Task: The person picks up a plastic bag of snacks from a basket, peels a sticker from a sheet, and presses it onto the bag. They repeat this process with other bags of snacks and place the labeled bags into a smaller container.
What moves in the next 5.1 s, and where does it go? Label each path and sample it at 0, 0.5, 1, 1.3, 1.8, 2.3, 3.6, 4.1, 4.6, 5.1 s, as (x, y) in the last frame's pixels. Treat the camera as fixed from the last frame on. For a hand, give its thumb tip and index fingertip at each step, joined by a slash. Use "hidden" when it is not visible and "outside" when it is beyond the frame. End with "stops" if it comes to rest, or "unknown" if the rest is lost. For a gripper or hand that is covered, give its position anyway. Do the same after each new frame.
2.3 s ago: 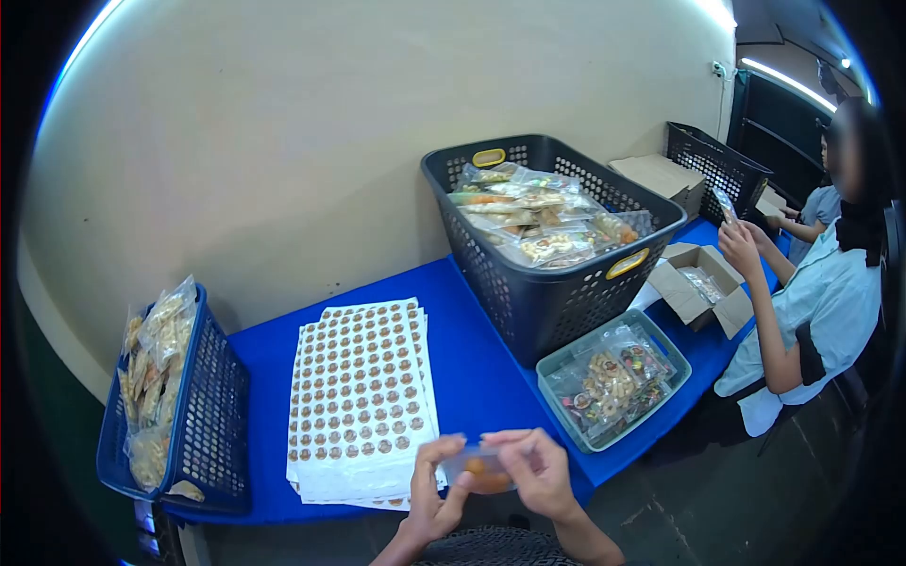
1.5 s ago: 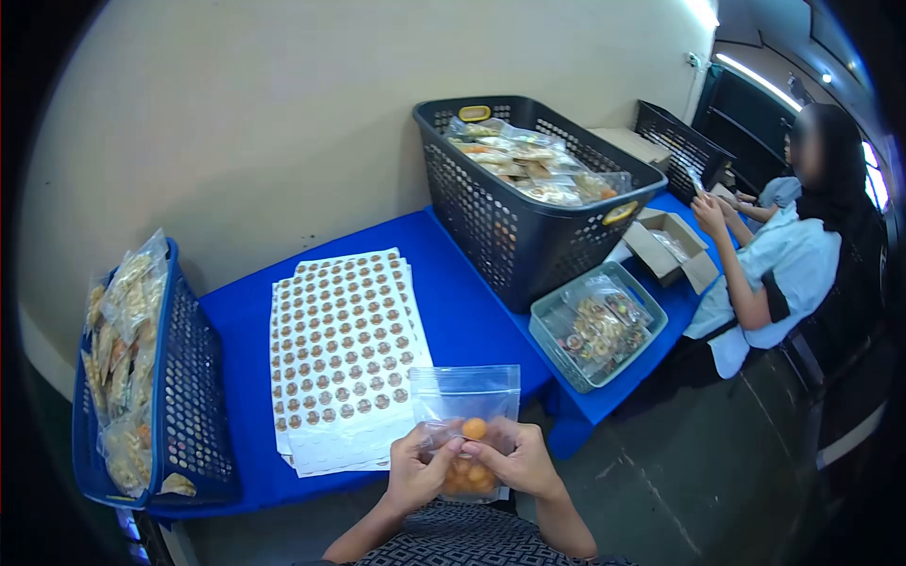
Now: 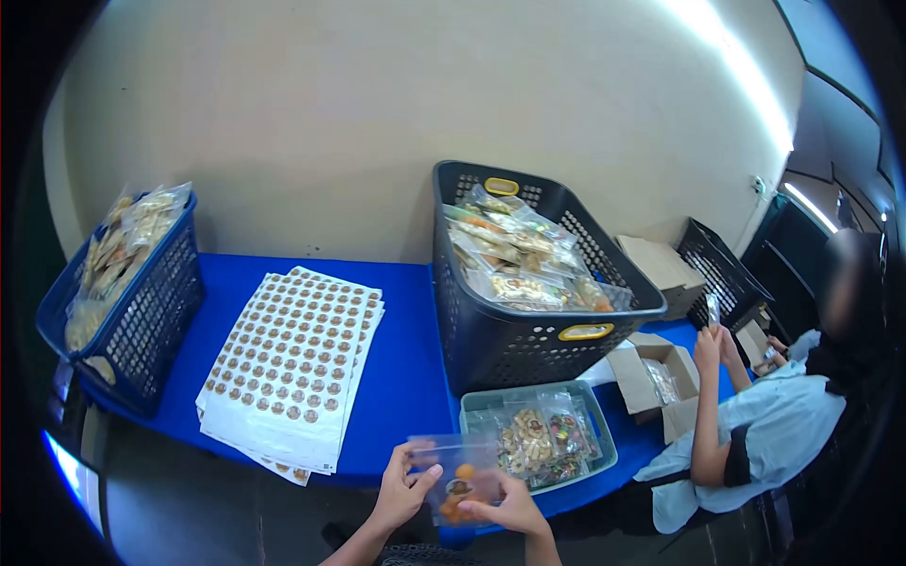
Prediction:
clear bag of orange ball snacks: (459, 481) (506, 458) hidden hidden hidden hidden (502, 456) stops
clear bag of green and brown candies: hidden hidden hidden hidden hidden (96, 294) (178, 445) (178, 454) (204, 435) (212, 376)
round brown logo sticker: hidden hidden hidden hidden hidden hidden (305, 413) (305, 413) (308, 413) (201, 351)
left hand: (435, 469)/(427, 452) (287, 470)/(273, 456) (139, 452)/(131, 445) (66, 388)/(66, 386) (83, 300)/(84, 297) (101, 319)/(106, 303) (184, 451)/(172, 438) (179, 458)/(166, 449) (202, 437)/(188, 427) (218, 402)/(196, 358)
right hand: (466, 505)/(475, 477) (528, 439)/(543, 429) (321, 405)/(326, 391) (226, 421)/(226, 404) (233, 425)/(235, 412) (233, 422)/(237, 410) (254, 430)/(253, 432) (310, 409)/(312, 406) (311, 408)/(314, 407) (226, 346)/(225, 337)

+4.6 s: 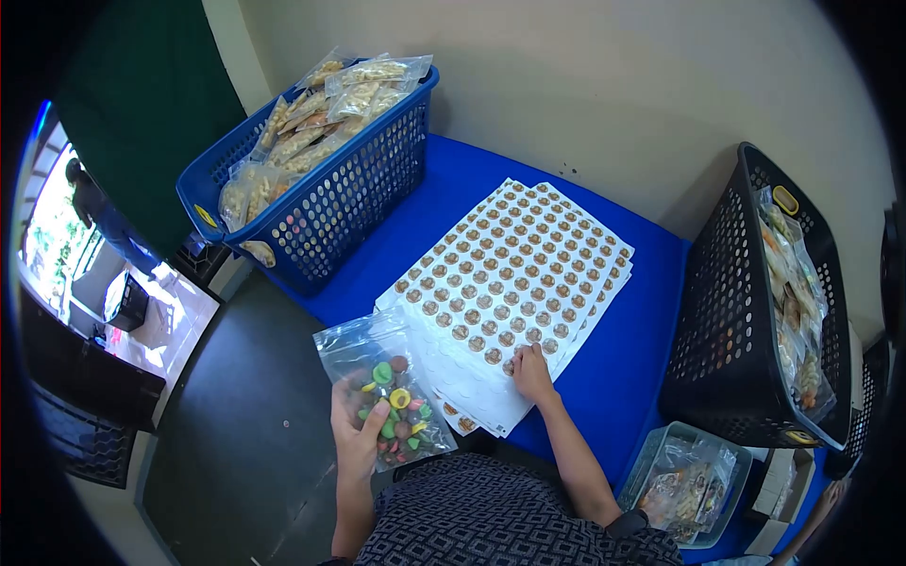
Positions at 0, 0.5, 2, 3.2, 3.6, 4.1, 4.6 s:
clear bag of green and brown candies: (386, 396) (441, 348) (296, 263) (355, 344) (338, 472) outside outside
round brown logo sticker: (511, 366) (457, 353) (266, 269) (326, 344) (297, 475) hidden hidden
left hand: (385, 402)/(365, 374) (442, 399)/(417, 304) (279, 290)/(305, 231) (334, 342)/(347, 326) (336, 456)/(344, 451) outside outside
right hand: (514, 359)/(518, 358) (496, 341)/(493, 316) (273, 289)/(292, 266) (349, 350)/(362, 343) (317, 473)/(346, 463) outside outside

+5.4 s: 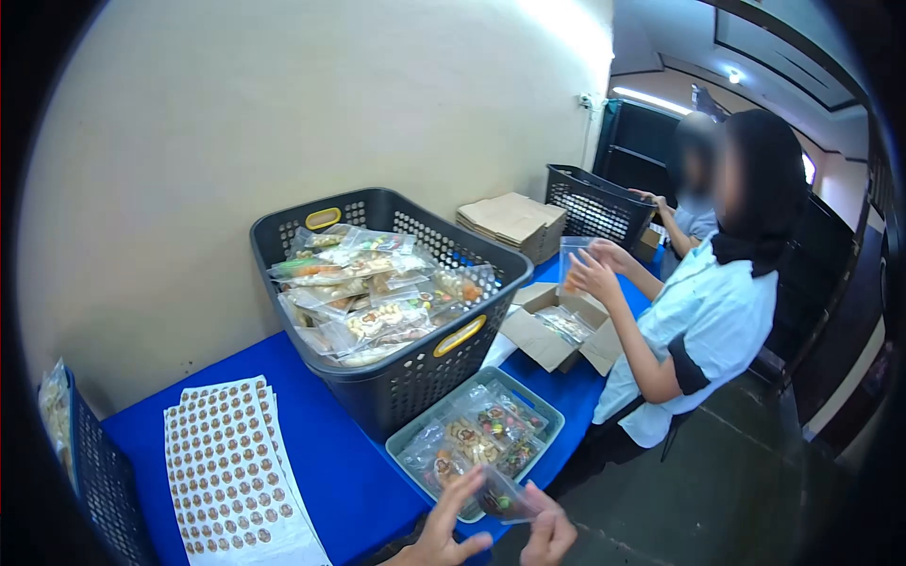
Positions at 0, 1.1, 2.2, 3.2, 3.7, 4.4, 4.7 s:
clear bag of green and brown candies: (501, 497) (485, 482) (464, 460) (428, 292) (406, 301) stops
left hand: (494, 528)/(475, 482) (504, 453)/(484, 447) (538, 437)/(516, 425) outside unknown
right hand: (540, 516)/(519, 500) (504, 426)/(501, 439) (561, 438)/(528, 414) (468, 337)/(471, 309) unknown

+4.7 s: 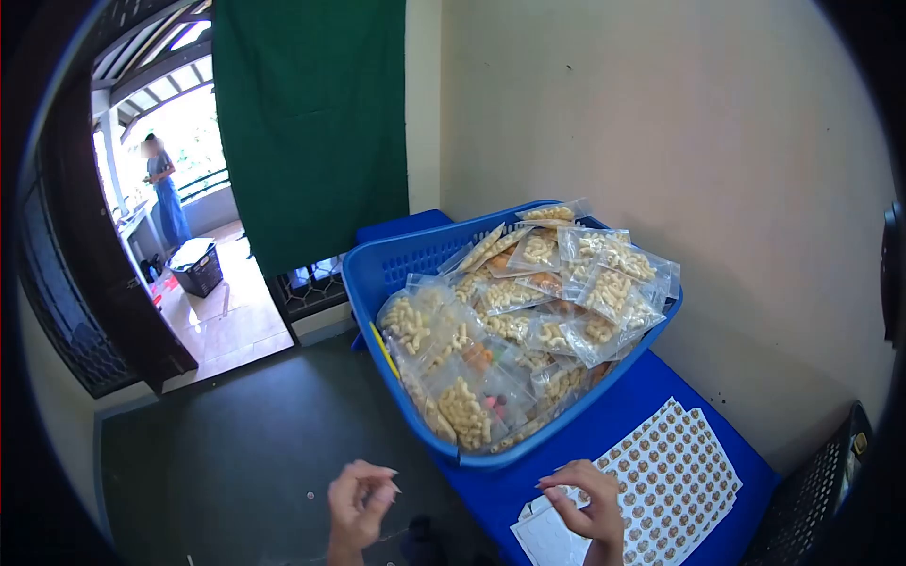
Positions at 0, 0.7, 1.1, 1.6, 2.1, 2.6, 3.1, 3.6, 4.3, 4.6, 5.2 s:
clear bag of red and green candies: (494, 400) (494, 400) (494, 397) (495, 380) (559, 410) outside (537, 531) (540, 517) (583, 529) outside outside
left hand: (394, 492)/(388, 472) (461, 427)/(493, 421) (477, 360)/(491, 350) (488, 323)/(489, 320) (469, 467)/(473, 437) outside/(523, 558) (548, 563)/(556, 523) (538, 550)/(540, 506) (570, 564)/(590, 536) outside unknown
right hand: (543, 494)/(542, 480) (450, 451)/(477, 449) (449, 448)/(498, 422) (461, 471)/(503, 437) outside/(638, 561) outside outside (621, 565)/outside outside outside unknown

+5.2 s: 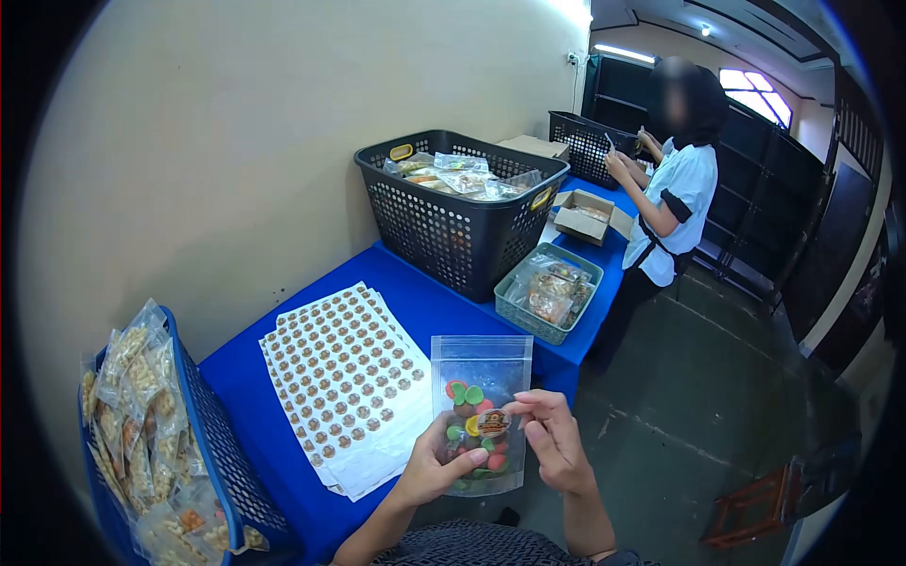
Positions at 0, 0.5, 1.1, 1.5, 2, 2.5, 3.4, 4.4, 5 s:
clear bag of red and green candies: (478, 416) (592, 378) (628, 361) (617, 322) (582, 295) (550, 286) (544, 293) (528, 300) (547, 303)
round brown logo sticker: (491, 422) (609, 378) (642, 372) (624, 321) (587, 290) (562, 278) (560, 286) (541, 290) (562, 298)
left hand: (481, 447)/(478, 411) (600, 405)/(583, 376) (620, 385)/(614, 368) (616, 339)/(608, 324) (579, 301)/(570, 297) (550, 289)/(540, 289) (542, 299)/(534, 307) (533, 309)/(507, 310) (535, 307)/(534, 311)
right hand: (530, 425)/(524, 395) (621, 392)/(615, 368) (635, 367)/(651, 329) (612, 321)/(607, 325) (582, 295)/(578, 296) (553, 284)/(545, 286) (555, 291)/(541, 292) (540, 301)/(526, 300) (548, 300)/(534, 296)

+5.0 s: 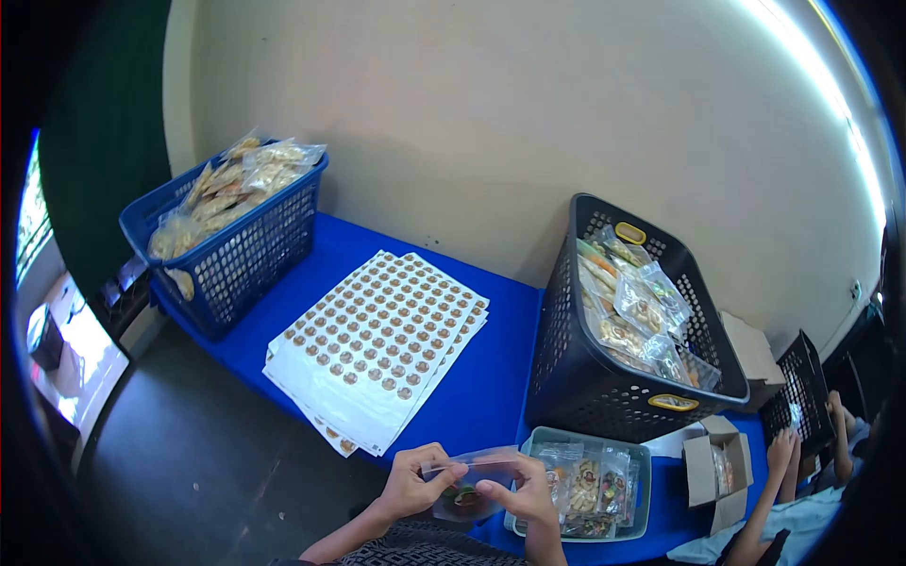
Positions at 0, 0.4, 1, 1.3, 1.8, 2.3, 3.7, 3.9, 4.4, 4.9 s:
clear bag of red and green candies: (474, 484) (459, 501) (433, 479) (452, 463) (452, 487) (430, 478) (483, 485) (522, 493) (633, 483) (614, 481)
round brown logo sticker: (466, 498) (461, 510) hidden hidden hidden hidden (475, 492) (513, 499) (632, 483) (616, 481)
left hand: (460, 470)/(459, 471) (457, 486)/(454, 483) (409, 464)/(413, 457) (421, 461)/(412, 436) (437, 473)/(440, 470) (409, 461)/(415, 461) (464, 490)/(467, 483) (502, 497)/(501, 492) (579, 492)/(575, 467) (570, 499)/(566, 470)
right hand: (475, 483)/(478, 463) (466, 484)/(463, 479) (460, 476)/(462, 469) (466, 463)/(470, 458) (464, 479)/(482, 458) (436, 468)/(431, 459) (472, 495)/(471, 515) (518, 505)/(512, 522) (628, 494)/(647, 486) (631, 488)/(631, 472)

